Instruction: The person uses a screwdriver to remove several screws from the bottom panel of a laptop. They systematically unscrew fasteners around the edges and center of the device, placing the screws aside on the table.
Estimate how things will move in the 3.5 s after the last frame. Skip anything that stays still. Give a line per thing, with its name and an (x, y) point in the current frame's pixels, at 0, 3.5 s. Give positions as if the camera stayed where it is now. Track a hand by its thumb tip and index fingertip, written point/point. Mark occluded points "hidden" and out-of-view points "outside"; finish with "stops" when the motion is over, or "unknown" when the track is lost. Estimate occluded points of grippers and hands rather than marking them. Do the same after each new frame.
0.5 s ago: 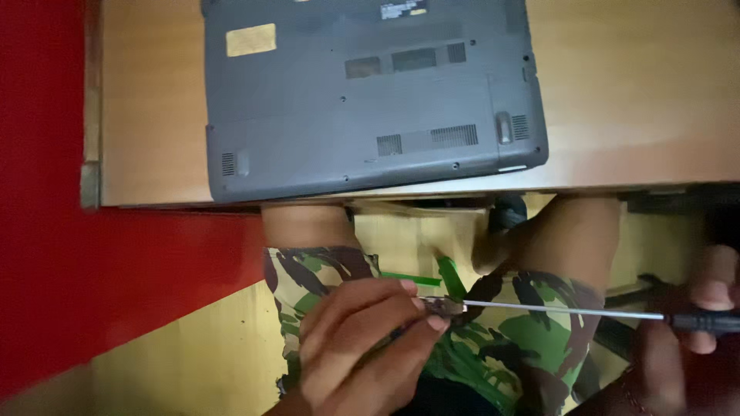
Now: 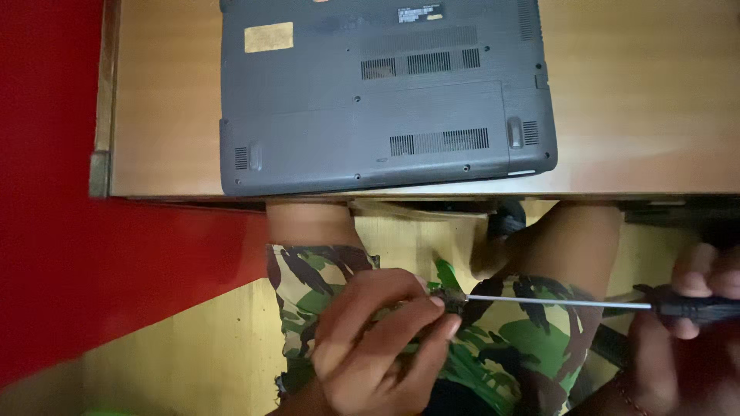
left hand: (455, 315)/(439, 313) (400, 288)/(401, 277)

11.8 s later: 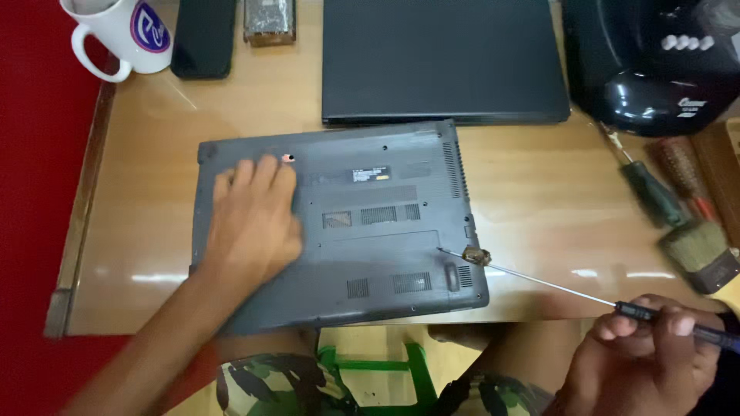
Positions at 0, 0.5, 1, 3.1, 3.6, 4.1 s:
grey upside-down laptop: (335, 222) (340, 216) (341, 225) (316, 220) stops
long screwdriver with black and blue handle: (601, 302) (621, 303) (605, 297) hidden hidden hidden
left hand: (287, 223)/(290, 203) (337, 182)/(365, 137) (344, 189)/(360, 143) (290, 150)/(310, 167) (288, 150)/(318, 170) (285, 149)/(320, 175)
right hand: (682, 321)/(687, 323) (696, 324)/(699, 326) (701, 329)/(682, 321) unknown

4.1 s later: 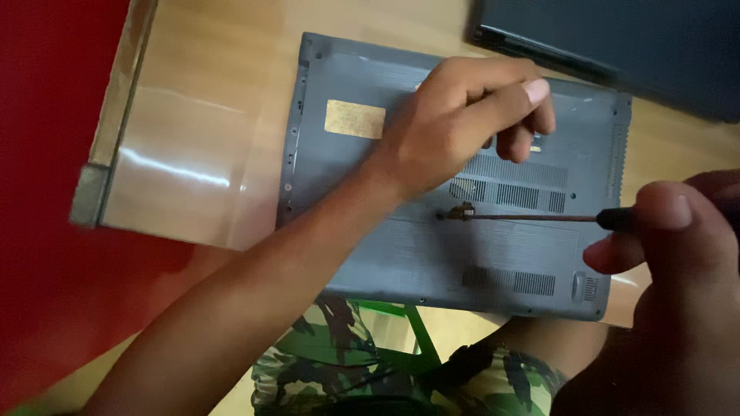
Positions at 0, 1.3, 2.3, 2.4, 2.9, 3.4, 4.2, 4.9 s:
long screwdriver with black and blue handle: hidden (663, 144) (625, 161) (619, 162) (613, 167) (618, 162) (611, 171) (661, 191)
left hand: (539, 94)/(544, 143) (537, 219)/(546, 199) (542, 202)/(549, 211) (540, 209)/(552, 215) (536, 214)/(579, 213) (534, 219)/(565, 221) (524, 202)/(526, 224) (537, 189)/(554, 197)

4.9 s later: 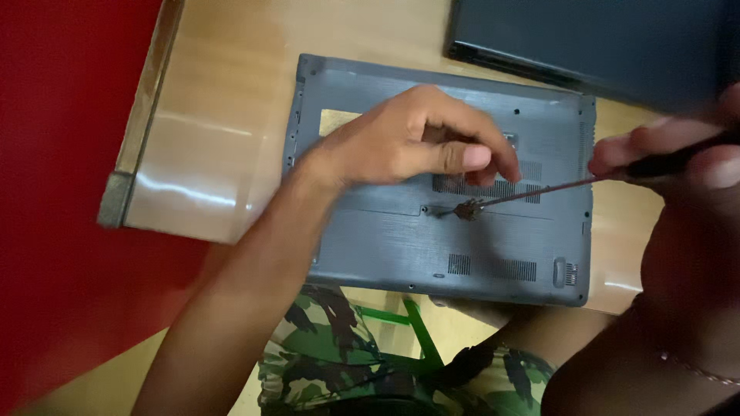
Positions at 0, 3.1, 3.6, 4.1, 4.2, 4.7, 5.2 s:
long screwdriver with black and blue handle: (613, 176) hidden hidden (704, 288) (708, 281) (708, 272) outside
left hand: (492, 171)/(513, 181) (588, 306)/(591, 274) (580, 304)/(583, 280) (583, 302)/(586, 281) (584, 298)/(588, 280) (581, 302)/(588, 282) (588, 308)/(587, 280)

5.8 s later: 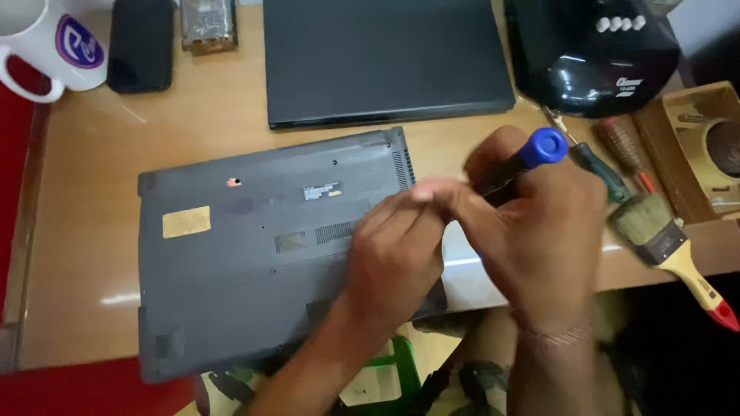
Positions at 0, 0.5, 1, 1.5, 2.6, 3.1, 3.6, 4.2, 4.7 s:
long screwdriver with black and blue handle: (488, 185) (494, 197) (483, 157) (478, 156) (595, 260) (606, 338) (617, 403) outside (559, 414)
left hand: (437, 209)/(445, 216) (472, 242)/(462, 222) (438, 207)/(465, 210) (439, 201)/(461, 189) (406, 305)/(417, 287) outside/(373, 407) outside outside outside
right hand: (407, 191)/(478, 190) (445, 138)/(501, 172) (453, 167)/(478, 149) (496, 178)/(508, 75) (664, 238)/(677, 209) unknown

